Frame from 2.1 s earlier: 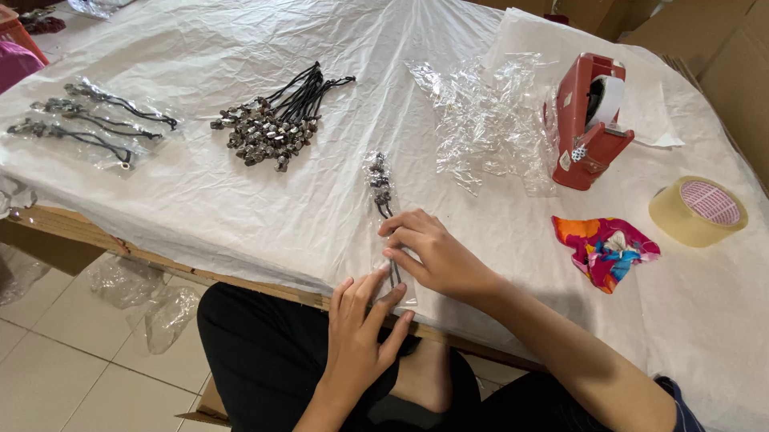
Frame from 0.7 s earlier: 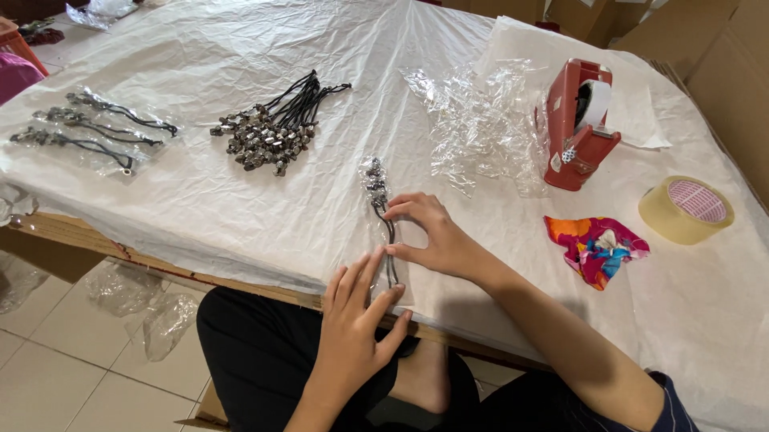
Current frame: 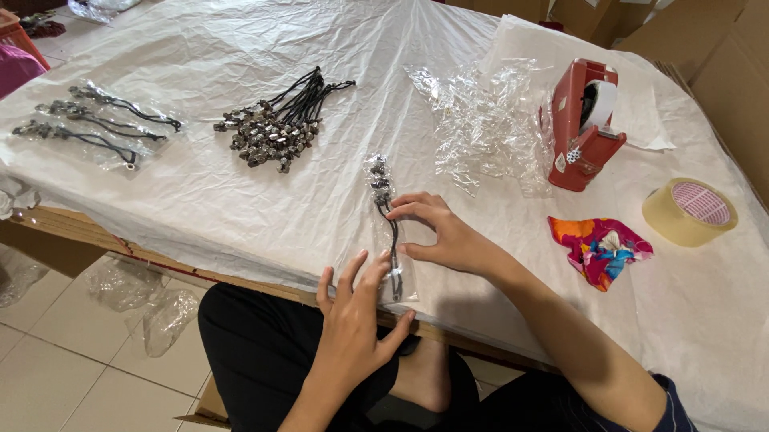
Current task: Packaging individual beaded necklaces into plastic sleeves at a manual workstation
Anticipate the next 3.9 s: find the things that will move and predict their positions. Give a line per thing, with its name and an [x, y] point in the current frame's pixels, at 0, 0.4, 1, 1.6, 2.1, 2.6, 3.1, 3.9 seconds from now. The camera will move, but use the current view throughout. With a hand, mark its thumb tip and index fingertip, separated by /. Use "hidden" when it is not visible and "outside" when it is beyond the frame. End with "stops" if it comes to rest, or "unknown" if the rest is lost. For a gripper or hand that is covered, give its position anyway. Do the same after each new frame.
beaded necklace in clear sleeve: [389, 228] [399, 269] [366, 275] [406, 326] [212, 170] [116, 78] [130, 97] [142, 89]
left hand: [411, 311]/[387, 265] [391, 334]/[403, 308] [322, 319]/[312, 305] [406, 322]/[403, 315] [199, 152]/[195, 154] [111, 54]/[84, 74] [123, 82]/[72, 85] [120, 118]/[98, 93]
right hand: [400, 250]/[387, 220] [417, 216]/[404, 199] [421, 233]/[419, 192] [409, 236]/[397, 224] [413, 218]/[399, 210] [415, 232]/[399, 229] stops

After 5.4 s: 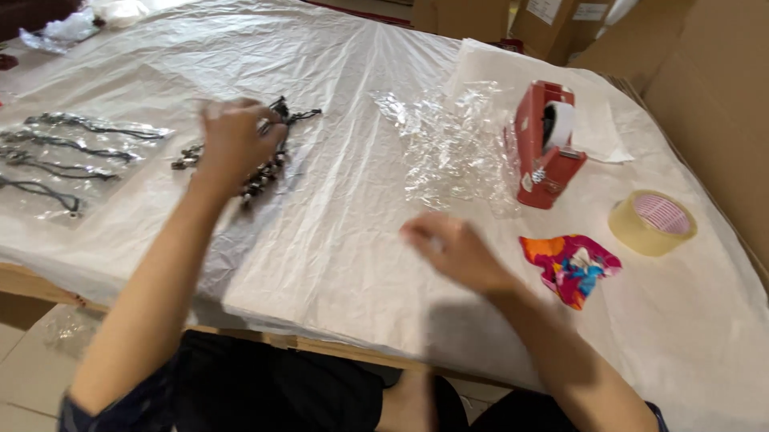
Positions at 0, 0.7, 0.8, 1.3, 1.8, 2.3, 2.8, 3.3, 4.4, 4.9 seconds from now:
empty clear plastic sleeve: hidden hidden hidden hidden hidden hidden hidden hidden [410, 140] [416, 114]
left hand: [287, 128]/[279, 121] [284, 146]/[272, 145] [283, 147]/[273, 147] [289, 152]/[275, 148] [291, 152]/[280, 148] [294, 151]/[285, 149] [368, 174]/[358, 158] [377, 231]/[364, 203] [396, 158]/[395, 153] [422, 143]/[411, 132]
right hand: [408, 236]/[402, 231] [565, 167]/[561, 158] [561, 167]/[557, 158] [450, 210]/[442, 195] [432, 202]/[423, 193] [436, 203]/[421, 193] [443, 209]/[437, 195] [440, 279]/[451, 236] [431, 191]/[426, 179] [424, 197]/[432, 188]

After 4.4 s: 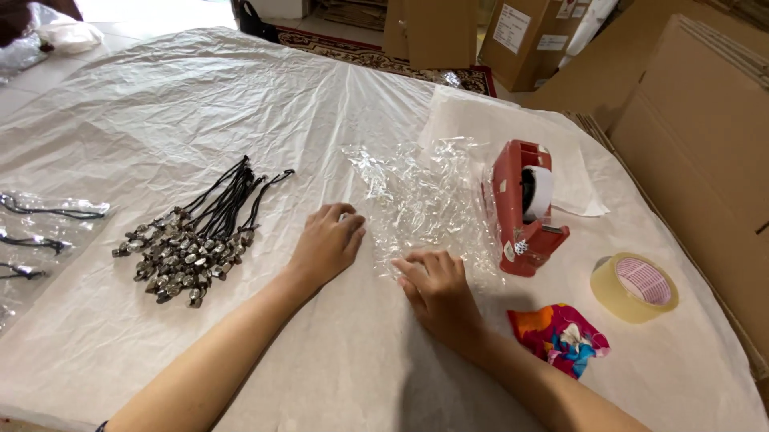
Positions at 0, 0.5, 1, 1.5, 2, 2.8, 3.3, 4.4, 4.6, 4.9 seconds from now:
empty clear plastic sleeve: [377, 211] [383, 193] [358, 212] [357, 222] [354, 232] [340, 225] [406, 236] [383, 259] [376, 273] [382, 279]
left hand: [363, 232]/[362, 224] [389, 232]/[378, 216] [361, 204]/[356, 191] [317, 181]/[319, 178] [319, 187]/[315, 186] [243, 157]/[265, 164] [313, 235]/[316, 218] [269, 202]/[258, 200] stops
right hand: [401, 279]/[396, 263] [393, 291]/[401, 281] [424, 266]/[435, 250] [422, 268]/[421, 258] [427, 267]/[427, 257] [426, 268]/[428, 257] [524, 222]/[532, 211] [399, 311]/[388, 293] [398, 314]/[389, 305] [400, 313]/[387, 305]

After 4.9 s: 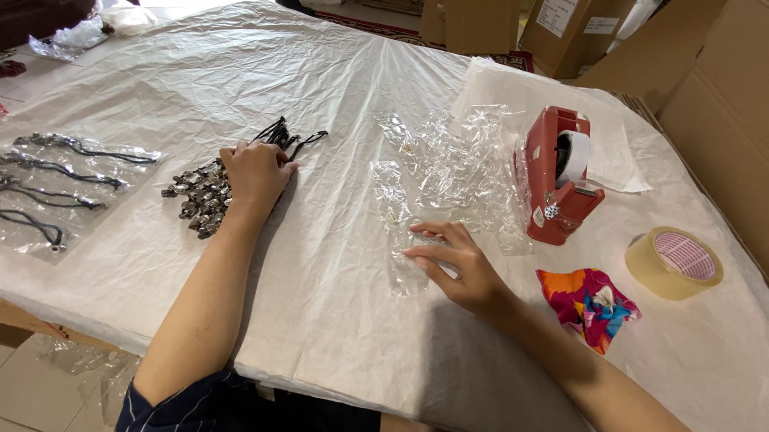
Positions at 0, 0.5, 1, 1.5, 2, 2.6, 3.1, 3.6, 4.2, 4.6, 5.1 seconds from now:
black cord beaded necklace: [287, 156] [300, 155] [397, 175] [399, 183] [404, 194] [405, 199] [407, 206] [406, 211] [403, 206] [407, 212] [405, 212]
left hand: [296, 166]/[285, 163] [313, 159]/[306, 155] [391, 186]/[394, 170] [388, 192]/[392, 177] [391, 197]/[395, 189] [395, 204]/[393, 199] [399, 211]/[394, 206] [384, 223]/[384, 208] [368, 227]/[366, 207] [417, 219]/[416, 198] [432, 223]/[433, 214]
right hand: [418, 264]/[405, 256] [428, 249]/[416, 245] [456, 225]/[475, 190] [452, 221]/[462, 203] [461, 218]/[470, 204] [458, 221]/[471, 211] [460, 230]/[497, 225] [472, 215]/[490, 205] [484, 206]/[505, 193] [462, 221]/[481, 207] [454, 226]/[472, 216]

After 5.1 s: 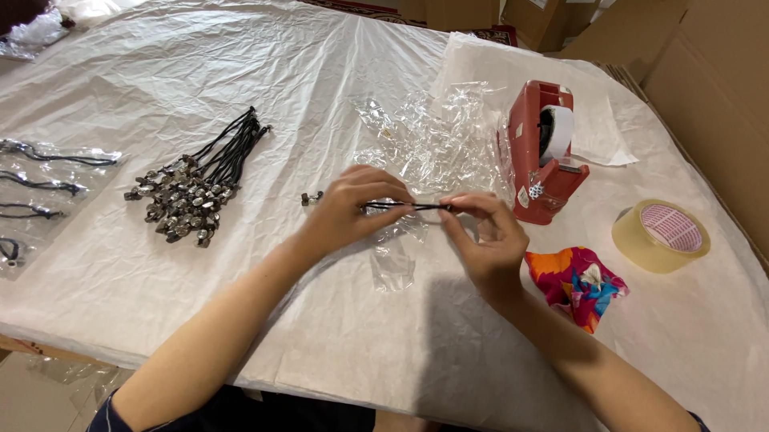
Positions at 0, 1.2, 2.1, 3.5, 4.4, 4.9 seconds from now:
black cord beaded necklace: [379, 205] [393, 203] [396, 197] [404, 166] [405, 177] [407, 193]
left hand: [412, 213]/[413, 203] [383, 208]/[390, 203] [366, 226]/[367, 205] [333, 172]/[336, 138] [345, 176]/[340, 173] [344, 214]/[351, 196]
right hand: [435, 214]/[453, 203] [464, 195]/[482, 188] [481, 181]/[497, 174] [491, 173]/[501, 165] [499, 181]/[494, 169] [499, 181]/[491, 171]

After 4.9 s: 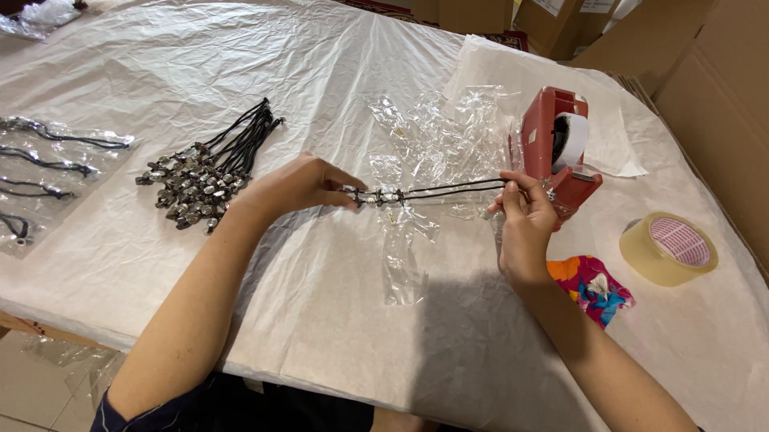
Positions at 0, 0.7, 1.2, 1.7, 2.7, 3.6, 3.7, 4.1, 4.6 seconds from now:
black cord beaded necklace: [418, 192] [414, 196] [420, 200] [420, 182] [435, 218] [448, 225] [444, 228] [456, 234] [476, 221]
left hand: [354, 210]/[362, 192] [342, 219]/[339, 190] [376, 218]/[379, 196] [374, 190]/[377, 174] [414, 217]/[423, 208] [415, 214]/[424, 197] [414, 213]/[422, 198] [422, 224]/[428, 216] [398, 186]/[407, 183]
right hand: [511, 185]/[503, 175] [503, 187]/[497, 176] [510, 183]/[503, 173] [518, 181]/[511, 171] [409, 246]/[431, 193] [421, 240]/[427, 205] [420, 243]/[425, 211] [423, 231]/[423, 207] [446, 218]/[445, 201]

